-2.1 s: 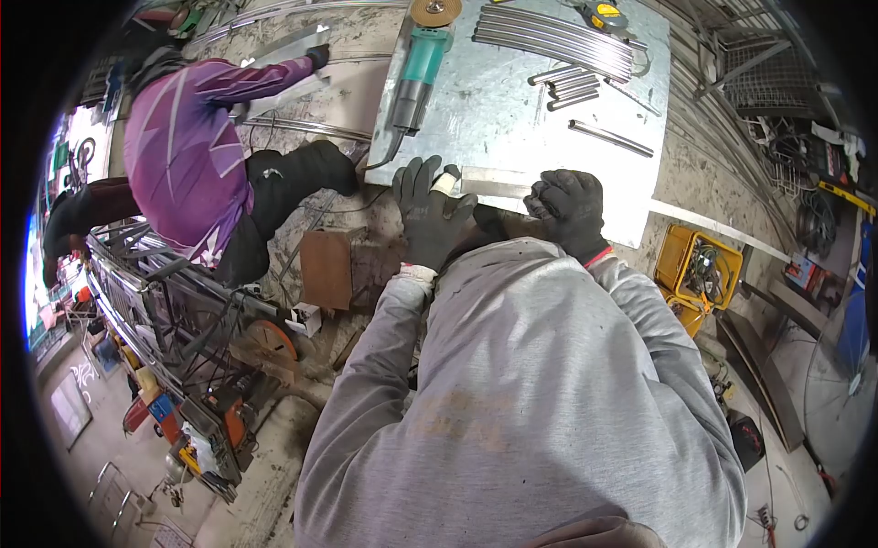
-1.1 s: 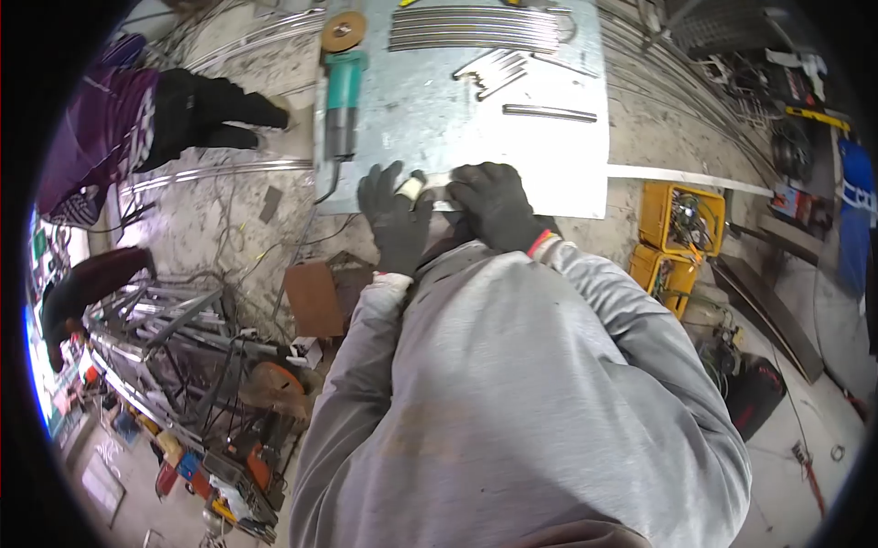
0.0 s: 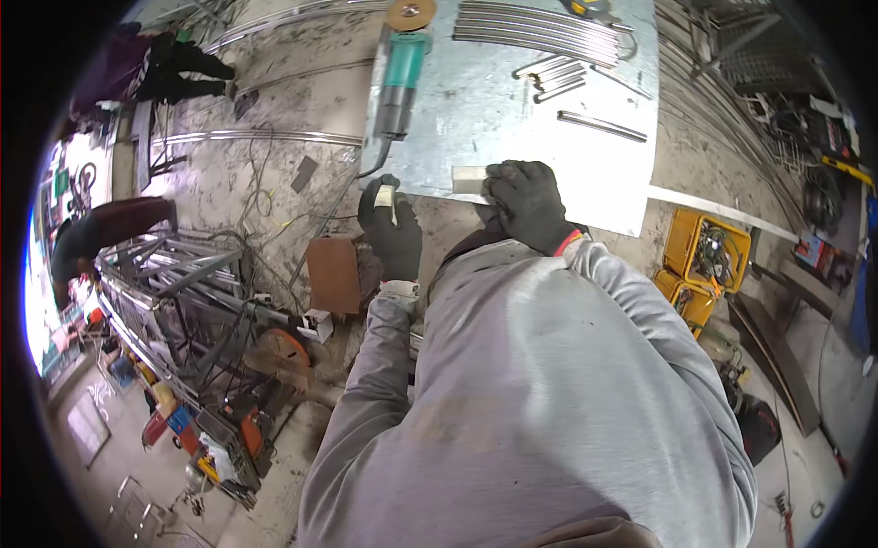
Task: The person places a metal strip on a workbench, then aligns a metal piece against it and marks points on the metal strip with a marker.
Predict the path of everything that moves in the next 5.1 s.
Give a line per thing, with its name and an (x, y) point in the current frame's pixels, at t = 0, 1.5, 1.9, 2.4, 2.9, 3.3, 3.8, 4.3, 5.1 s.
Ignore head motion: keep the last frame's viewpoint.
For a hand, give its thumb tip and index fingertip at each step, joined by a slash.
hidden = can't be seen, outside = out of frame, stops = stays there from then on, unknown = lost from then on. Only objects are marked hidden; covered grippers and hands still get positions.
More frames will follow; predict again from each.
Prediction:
white marker pen: (621, 82) (647, 98) (492, 65) (479, 78) (468, 86) (463, 124) (477, 134) (553, 146) (552, 155)
left hand: (405, 196)/(398, 179) (639, 98)/(639, 91) (494, 71)/(494, 78) (482, 82)/(479, 87) (474, 81)/(483, 76) (487, 139)/(486, 115) (507, 140)/(505, 122) (570, 163)/(571, 156) (569, 173)/(561, 167)

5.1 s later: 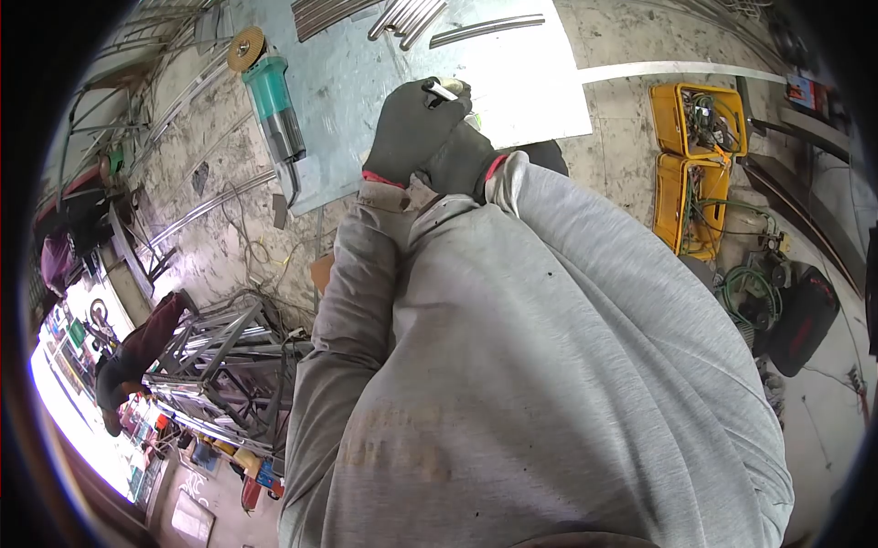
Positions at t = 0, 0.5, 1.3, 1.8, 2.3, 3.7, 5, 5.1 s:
long flat metal strip: (576, 75) (576, 75) (576, 75) (576, 75) (576, 75) (586, 79) (545, 56) (571, 61)
white marker pen: (443, 92) (447, 93) (445, 93) (446, 95) (363, 94) (381, 182) (345, 187) (344, 187)
left hand: (465, 101)/(459, 99) (465, 104)/(462, 94) (466, 100)/(461, 92) (465, 102)/(462, 92) (397, 94)/(401, 80) (374, 174)/(366, 149) (346, 190)/(334, 167) (347, 191)/(334, 168)
right hand: (415, 163)/(404, 149) (415, 166)/(411, 155) (414, 167)/(410, 156) (417, 167)/(412, 156) (414, 165)/(404, 155) (645, 81)/(625, 51) (525, 63)/(504, 41) (481, 106)/(459, 94)

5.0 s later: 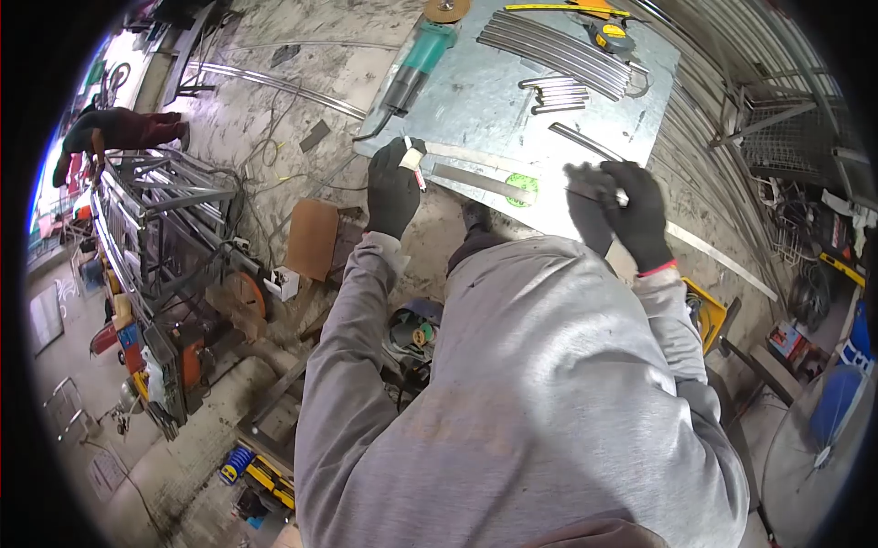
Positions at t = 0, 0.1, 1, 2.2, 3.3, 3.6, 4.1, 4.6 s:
long flat metal strip: (615, 193) (628, 208) (616, 201) (610, 200) (608, 199) (621, 204) stops
short flat metal piece: (483, 182) (483, 182) (513, 192) (511, 178) (512, 178) (513, 179) hidden hidden
white marker pen: (414, 164) (414, 164) (415, 164) (463, 163) (458, 162) (483, 113) (612, 186) (604, 184)
left hand: (412, 168)/(422, 145) (412, 169)/(421, 145) (414, 171)/(422, 144) (458, 175)/(477, 150) (459, 164)/(472, 141) (503, 125)/(505, 108) (613, 206)/(613, 196) (610, 196)/(610, 187)
right hand: (603, 189)/(604, 165) (555, 193)/(549, 175) (528, 202)/(533, 177) (523, 191)/(523, 175) (522, 189)/(524, 177) (523, 195)/(523, 181) (515, 199)/(520, 179) (517, 201)/(521, 181)

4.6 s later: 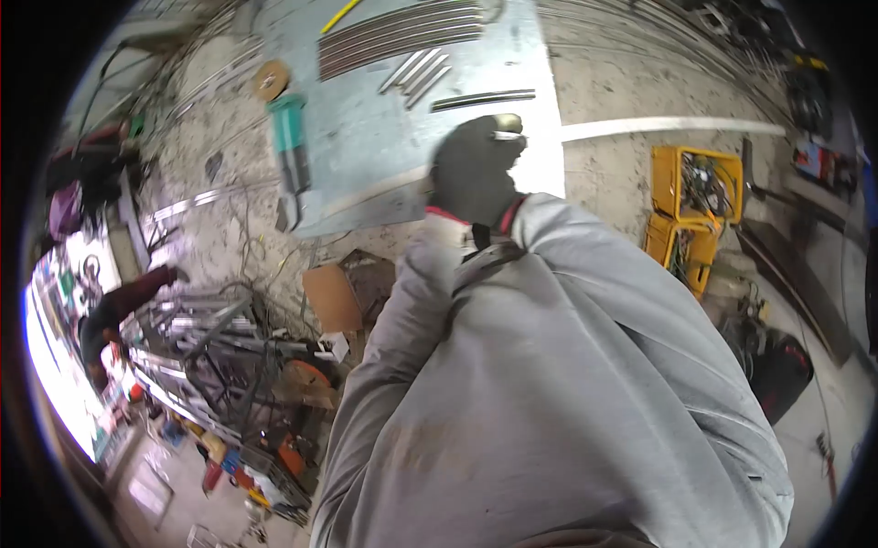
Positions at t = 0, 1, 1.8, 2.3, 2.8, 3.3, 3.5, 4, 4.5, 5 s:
long flat metal strip: (549, 134) (549, 134) (549, 134) (549, 134) (541, 138) (545, 137) (545, 137) (541, 137) (538, 136) (528, 137)
short flat metal piece: hidden (507, 160) (508, 160) (502, 160) (463, 178) (488, 170) (491, 164) (500, 164) (498, 163) (491, 173)
white marker pen: (508, 136) (496, 138) (498, 138) (389, 158) (387, 203) (365, 205) (366, 205) (358, 209) (439, 165) (426, 156)
left hand: (520, 145)/(517, 133) (512, 143)/(506, 130) (514, 145)/(507, 130) (406, 150)/(401, 133) (391, 196)/(378, 177) (374, 203)/(359, 185) (374, 203)/(357, 186) (367, 204)/(351, 186) (448, 164)/(441, 141) (445, 157)/(424, 136)
right hand: (452, 192)/(443, 172) (440, 186)/(431, 167) (438, 185)/(429, 167) (444, 185)/(443, 180) (483, 192)/(476, 179) (504, 173)/(500, 158) (506, 166)/(504, 158) (516, 168)/(515, 164) (519, 169)/(513, 169) (511, 178)/(502, 176)

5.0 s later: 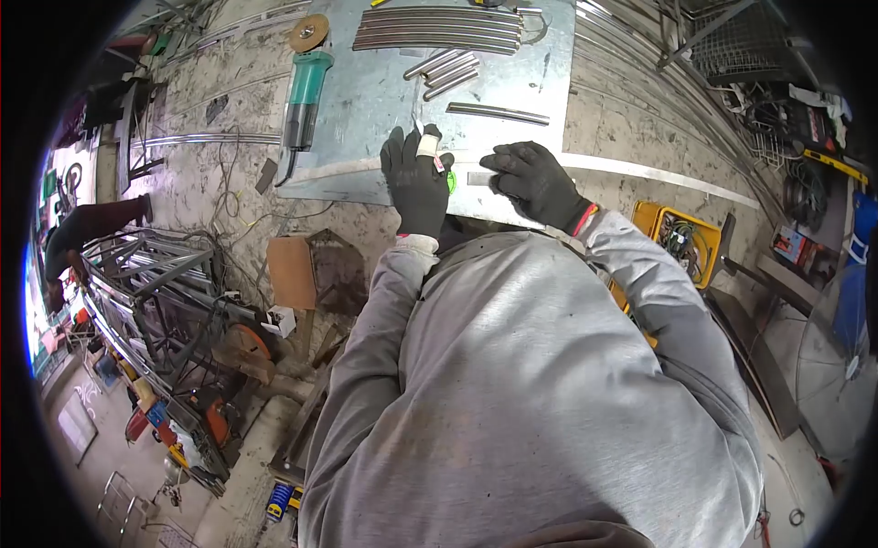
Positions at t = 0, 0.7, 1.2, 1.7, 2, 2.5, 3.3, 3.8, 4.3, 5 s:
long flat metal strip: (528, 158) (535, 158) (525, 158) (525, 160) (526, 160) (510, 158) (501, 159) (499, 160) (500, 160) (521, 154)
short flat metal piece: (487, 179) (481, 174) (481, 174) (481, 173) (476, 176) (442, 179) stops
white marker pen: (431, 148) (420, 150) (421, 151) (419, 150) (410, 156) (380, 165) (381, 164) (380, 165) (380, 164) (364, 143)
left hand: (448, 154)/(435, 129) (440, 161)/(424, 133) (440, 160)/(422, 132) (441, 160)/(422, 132) (432, 165)/(415, 137) (400, 173)/(383, 148) (399, 170)/(383, 146) (401, 168)/(382, 147) (400, 167)/(383, 147) (370, 148)/(366, 130)
right hand: (503, 190)/(497, 185) (501, 184)/(492, 173) (495, 179)/(492, 171) (495, 179)/(492, 171) (489, 180)/(486, 171) (459, 185)/(452, 177) stops

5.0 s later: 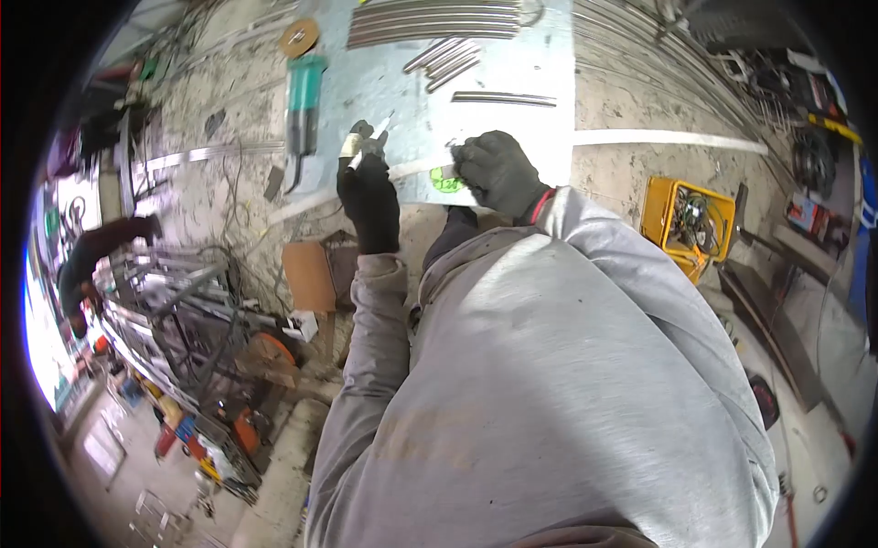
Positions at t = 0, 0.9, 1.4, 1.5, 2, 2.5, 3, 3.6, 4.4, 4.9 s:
long flat metal strip: (528, 142) (528, 142) (528, 142) (528, 142) (528, 142) (528, 142) (519, 141) (447, 156) (449, 154) (429, 163)
short flat metal piece: (451, 173) (524, 155) (529, 155) (529, 156) (531, 156) (529, 156) (452, 172) hidden hidden hidden
white marker pen: (369, 142) (527, 131) (530, 133) (529, 133) (529, 132) (528, 131) (381, 196) (378, 194) (340, 209) (339, 330)
left hand: (376, 147)/(369, 129) (543, 133)/(535, 126) (546, 137)/(538, 127) (545, 136)/(537, 127) (544, 137)/(536, 126) (544, 135)/(537, 125) (391, 196)/(387, 177) (381, 194)/(372, 173) (350, 209)/(334, 194) (347, 316)/(332, 309)
right hand: (468, 180)/(457, 171) (458, 175)/(444, 153) (459, 180)/(444, 158) (460, 180)/(446, 157) (462, 178)/(447, 154) (462, 174)/(449, 150) (468, 181)/(458, 173) (437, 190)/(423, 181) (481, 170)/(477, 164) (466, 140)/(450, 116)

